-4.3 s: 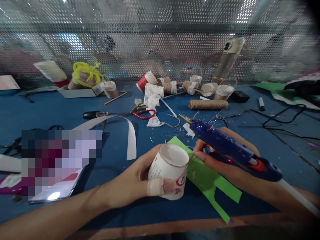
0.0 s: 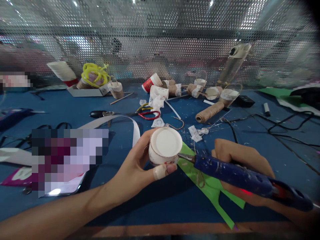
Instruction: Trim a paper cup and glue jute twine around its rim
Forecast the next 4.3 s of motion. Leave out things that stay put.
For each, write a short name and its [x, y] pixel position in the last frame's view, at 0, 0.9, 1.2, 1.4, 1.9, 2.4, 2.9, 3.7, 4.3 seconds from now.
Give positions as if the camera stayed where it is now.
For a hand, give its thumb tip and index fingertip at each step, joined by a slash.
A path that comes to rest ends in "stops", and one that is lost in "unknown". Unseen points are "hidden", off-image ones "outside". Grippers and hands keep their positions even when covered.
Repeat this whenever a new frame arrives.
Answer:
white printed paper cup: [165, 147] [165, 147] [165, 148] [165, 149] [165, 150] [169, 156] [169, 155] [173, 165] [176, 170]
blue hot glue gun: [245, 178] [245, 177] [246, 173] [247, 172] [249, 171] [237, 143] [239, 152] [234, 146] [235, 150]
jute twine strand: [199, 177] [199, 177] [199, 177] [199, 177] [199, 177] [199, 177] [193, 154] [196, 160] [198, 162]
left hand: [175, 167]/[167, 132] [175, 166]/[169, 133] [176, 165]/[171, 133] [176, 167]/[171, 134] [174, 169]/[171, 136] [182, 176]/[179, 144] [181, 168]/[175, 143] [183, 182]/[182, 151] [185, 191]/[187, 159]
right hand: [212, 176]/[235, 176] [212, 170]/[238, 172] [214, 168]/[236, 171] [217, 167]/[237, 172] [217, 165]/[237, 170] [210, 147]/[216, 156] [200, 168]/[206, 162] [201, 159]/[213, 161] [200, 162]/[209, 159]

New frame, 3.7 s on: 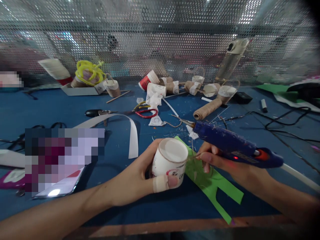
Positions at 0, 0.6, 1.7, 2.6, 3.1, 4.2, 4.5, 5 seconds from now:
white printed paper cup: [170, 163] [173, 168] [175, 172] [168, 160] [168, 156] [167, 155] [164, 152] [164, 152]
blue hot glue gun: [231, 143] [232, 146] [227, 147] [226, 149] [229, 148] [234, 150] [241, 151] [249, 166]
jute twine strand: [193, 157] [195, 159] [195, 159] [186, 151] [187, 151] [188, 148] [189, 150] [188, 151]
left hand: [180, 180]/[179, 149] [181, 189]/[184, 157] [183, 191]/[187, 155] [172, 166]/[174, 144] [168, 153]/[178, 142] [174, 170]/[176, 141] [174, 171]/[171, 138] [172, 175]/[170, 137]
right hand: [198, 157]/[210, 158] [197, 159]/[206, 156] [196, 161]/[204, 157] [196, 166]/[193, 144] [197, 165]/[192, 145] [201, 160]/[199, 151] [204, 158]/[212, 154] [211, 163]/[225, 167]

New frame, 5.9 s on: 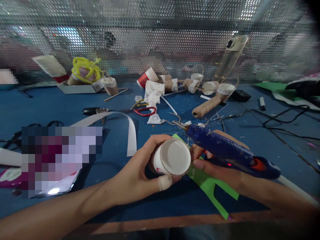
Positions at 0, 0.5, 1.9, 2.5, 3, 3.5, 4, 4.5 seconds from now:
white printed paper cup: [171, 158] [172, 161] [161, 147] [160, 146] [159, 146] [159, 149] stops
blue hot glue gun: [226, 149] [226, 150] [237, 166] [240, 168] [240, 169] [238, 170] [238, 166] [238, 164]
jute twine strand: [192, 161] [193, 163] [184, 159] stops
left hand: [176, 180]/[176, 144] [175, 184]/[176, 146] [168, 163]/[167, 133] [168, 162]/[166, 133] [167, 163]/[164, 130] [171, 165]/[169, 138] [168, 162]/[164, 136] [167, 162]/[166, 133]
right hand: [191, 163]/[198, 158] [192, 168]/[201, 160] [210, 165]/[228, 167] [213, 165]/[231, 167] [212, 165]/[230, 166] [212, 167]/[228, 167] [207, 166]/[229, 164] [207, 165]/[228, 164]

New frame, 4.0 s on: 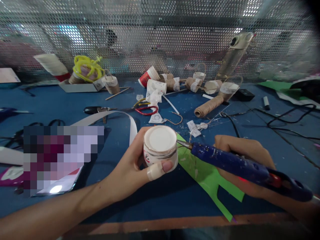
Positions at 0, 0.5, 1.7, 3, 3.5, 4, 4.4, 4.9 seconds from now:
white printed paper cup: [161, 148] [161, 149] [169, 152] [174, 158] stops
blue hot glue gun: [242, 167] [243, 165] [232, 151] [230, 147] [231, 147] [231, 149] [229, 151] [228, 149]
jute twine strand: [183, 148] [183, 148] [190, 154] [194, 153] stops
left hand: [170, 162]/[166, 136] [170, 163]/[169, 133] [181, 167]/[178, 140] [185, 177]/[183, 147] stops
right hand: [211, 167]/[233, 165] [211, 166]/[232, 165] [194, 166]/[199, 149] [194, 160]/[206, 153] [196, 155]/[206, 151] [197, 155]/[208, 151] [196, 155]/[209, 152] [196, 158]/[204, 150]

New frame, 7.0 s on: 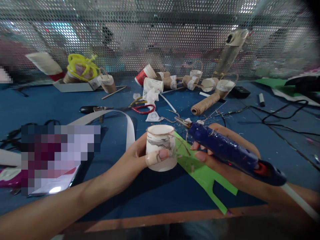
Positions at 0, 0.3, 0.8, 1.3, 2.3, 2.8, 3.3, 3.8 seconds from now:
blue hot glue gun: [231, 151] [232, 156] [230, 156] [233, 163] [237, 167] [238, 167] [238, 165] [239, 162]
left hand: [168, 151]/[171, 135] [163, 150]/[166, 131] [163, 152]/[166, 129] [166, 153]/[166, 129] [165, 156]/[165, 130] stops
right hand: [195, 158]/[210, 156] [201, 156]/[214, 159] [204, 156]/[217, 159] [204, 166]/[221, 163] [206, 165]/[224, 165] [207, 163]/[226, 166] [207, 161]/[225, 164] [206, 159]/[224, 162]

